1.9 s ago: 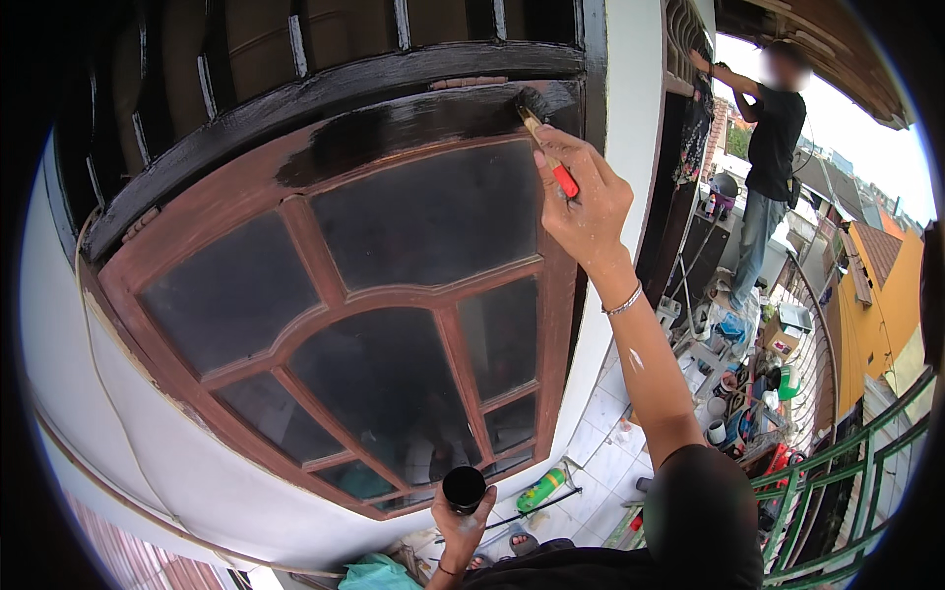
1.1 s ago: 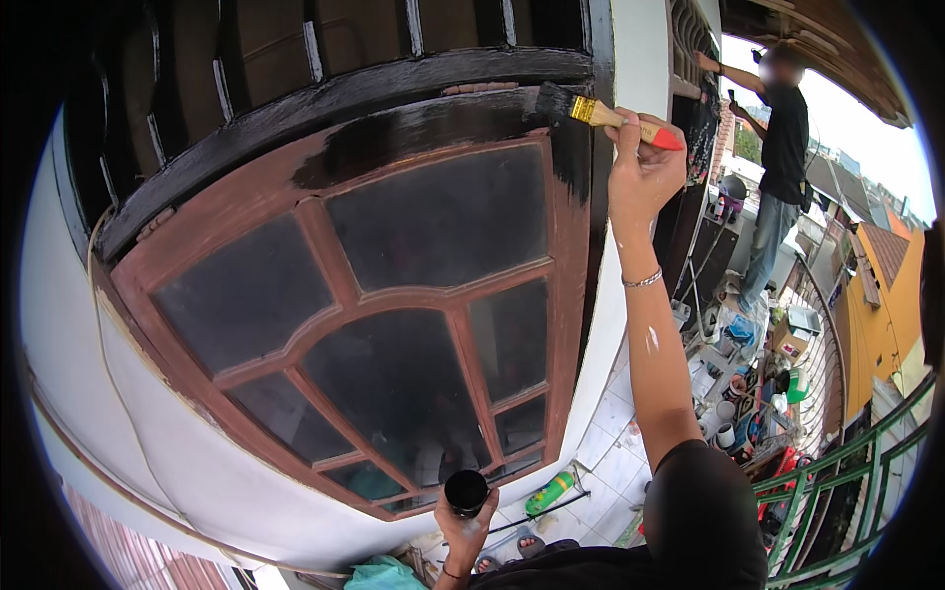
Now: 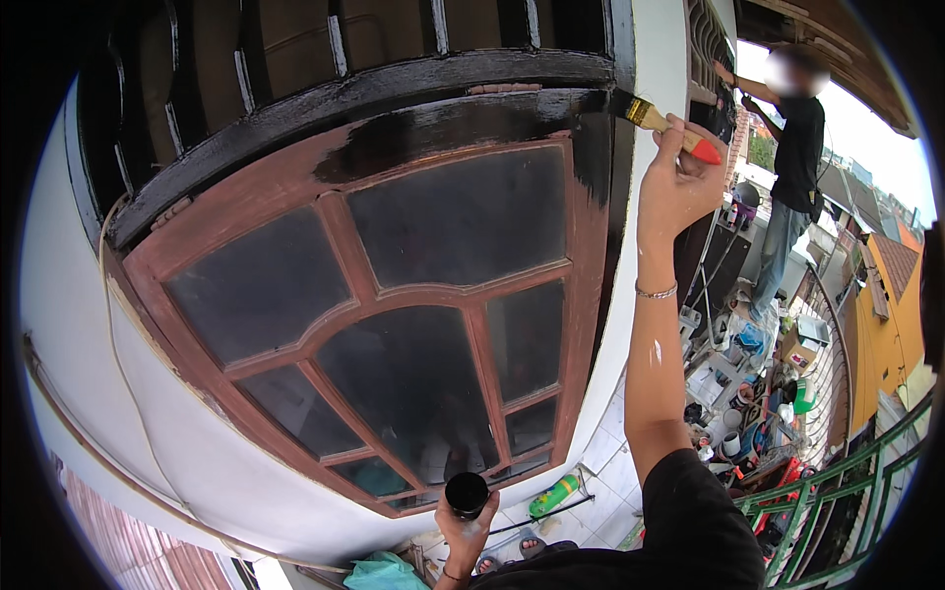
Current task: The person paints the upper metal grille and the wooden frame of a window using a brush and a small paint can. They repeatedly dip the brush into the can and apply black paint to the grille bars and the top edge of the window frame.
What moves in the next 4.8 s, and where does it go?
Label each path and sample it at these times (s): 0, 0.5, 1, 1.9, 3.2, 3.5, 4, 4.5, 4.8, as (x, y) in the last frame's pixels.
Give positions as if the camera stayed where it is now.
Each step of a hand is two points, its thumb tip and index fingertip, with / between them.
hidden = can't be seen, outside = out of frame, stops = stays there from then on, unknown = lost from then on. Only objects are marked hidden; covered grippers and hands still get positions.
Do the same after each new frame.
wooden paintbrush with red-tipped handle: (659, 122) (571, 143) (607, 138) (543, 181) (630, 123) (616, 103) (638, 77) (608, 190) (613, 184)
right hand: (664, 121)/(668, 122) (593, 156)/(583, 147) (600, 153)/(600, 144) (547, 186)/(565, 180) (641, 113)/(646, 102) (634, 90)/(642, 84) (652, 81)/(656, 67) (607, 207)/(605, 195) (605, 205)/(604, 194)

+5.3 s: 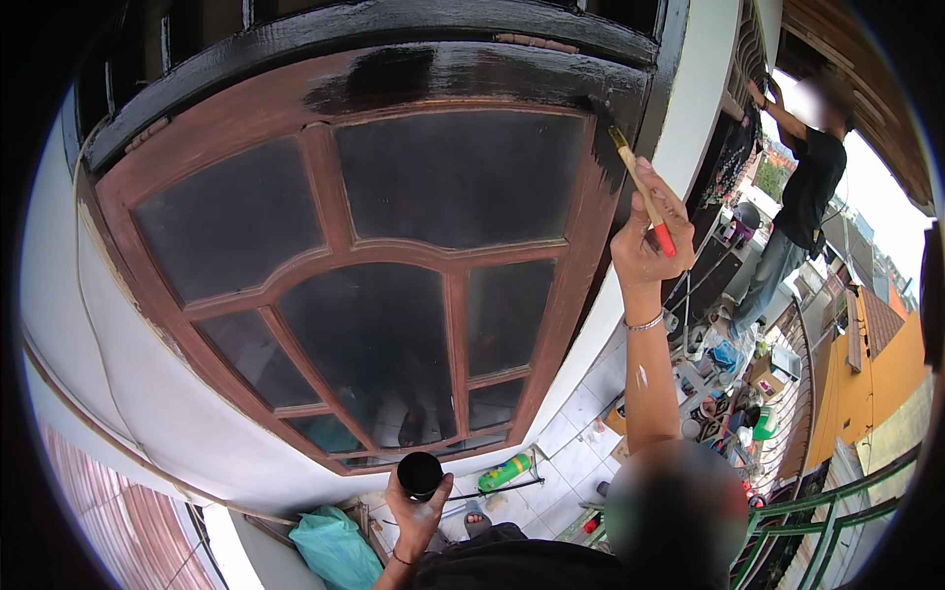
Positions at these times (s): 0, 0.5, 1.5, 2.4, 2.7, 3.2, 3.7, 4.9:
wooden paintbrush with red-tipped handle: (635, 174) (545, 142) (376, 129) (259, 162) (682, 142) (517, 368) (616, 400) (280, 189)
small can of black paint: (419, 478) (416, 473) (381, 476) (402, 467) (391, 480) (415, 466) (486, 472) (425, 480)
left hand: (451, 477)/(427, 467) (448, 475)/(422, 460) (409, 477)/(387, 466) (436, 474)/(414, 462) (422, 478)/(403, 471) (445, 461)/(427, 456) (509, 472)/(485, 457) (452, 480)/(426, 465)
right hand: (633, 189)/(648, 184) (550, 148)/(575, 146) (377, 146)/(374, 133) (283, 168)/(279, 152) (681, 133)/(687, 134) (532, 367)/(545, 354) (633, 402)/(637, 399) (296, 186)/(298, 171)

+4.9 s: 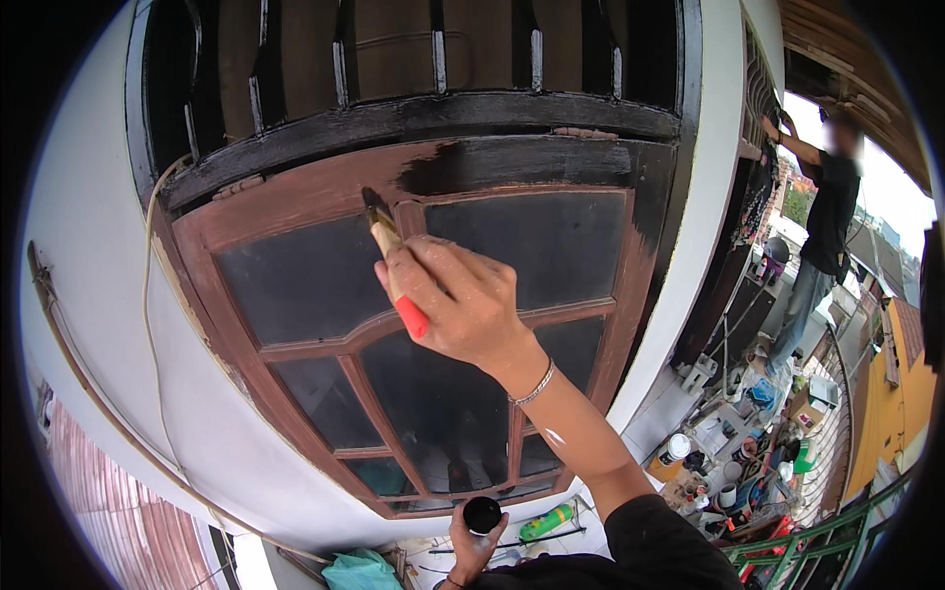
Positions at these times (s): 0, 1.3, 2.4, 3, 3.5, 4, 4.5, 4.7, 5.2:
wooden paintbrush with red-tipped handle: (393, 257) (509, 231) (633, 494) (599, 488) (605, 485) (618, 486) (594, 490) (591, 490) (609, 492)
small can of black paint: (481, 518) (467, 515) (574, 505) (569, 498) (562, 493) (559, 492) (566, 497) (565, 499) (563, 491)
left hand: (507, 518)/(483, 504) (494, 514)/(472, 503) (585, 513)/(573, 485) (577, 501)/(563, 478) (572, 500)/(556, 476) (565, 501)/(551, 476) (572, 501)/(557, 477) stops
right hand: (406, 255)/(410, 243) (518, 228)/(536, 222) (640, 491)/(645, 490) (589, 488)/(601, 483) (603, 484)/(611, 480) (621, 488)/(631, 479) (590, 492)/(598, 483) (584, 493)/(594, 484) (607, 499)/(612, 486)

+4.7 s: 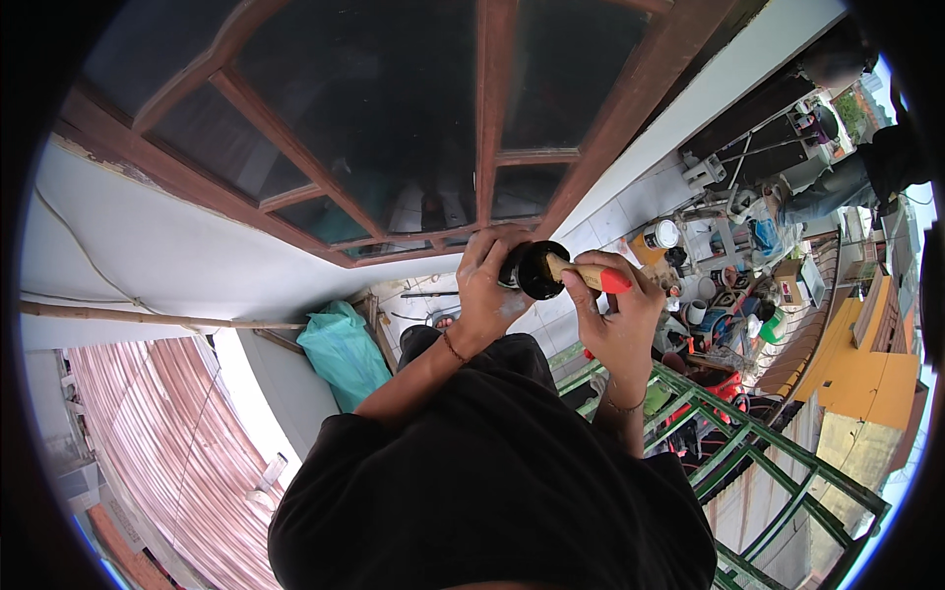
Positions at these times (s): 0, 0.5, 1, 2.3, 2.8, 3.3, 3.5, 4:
wooden paintbrush with red-tipped handle: (576, 273) (600, 284) (594, 304) (726, 115) (746, 66) (651, 162) (746, 68) (665, 171)
small can of black paint: (537, 270) (536, 256) (533, 255) (537, 202) (477, 247) (461, 266) (469, 268) (444, 280)
left hand: (542, 276)/(528, 236) (546, 278)/(529, 234) (542, 276)/(525, 231) (566, 216)/(538, 190) (507, 256)/(481, 232) (495, 276)/(468, 256) (502, 278)/(475, 255) (480, 287)/(453, 264)
right hand: (566, 274)/(582, 265) (595, 293)/(608, 276) (584, 326)/(601, 307) (732, 122)/(741, 123) (742, 79)/(760, 81) (649, 174)/(666, 174) (740, 72)/(754, 70) (655, 179)/(671, 178)

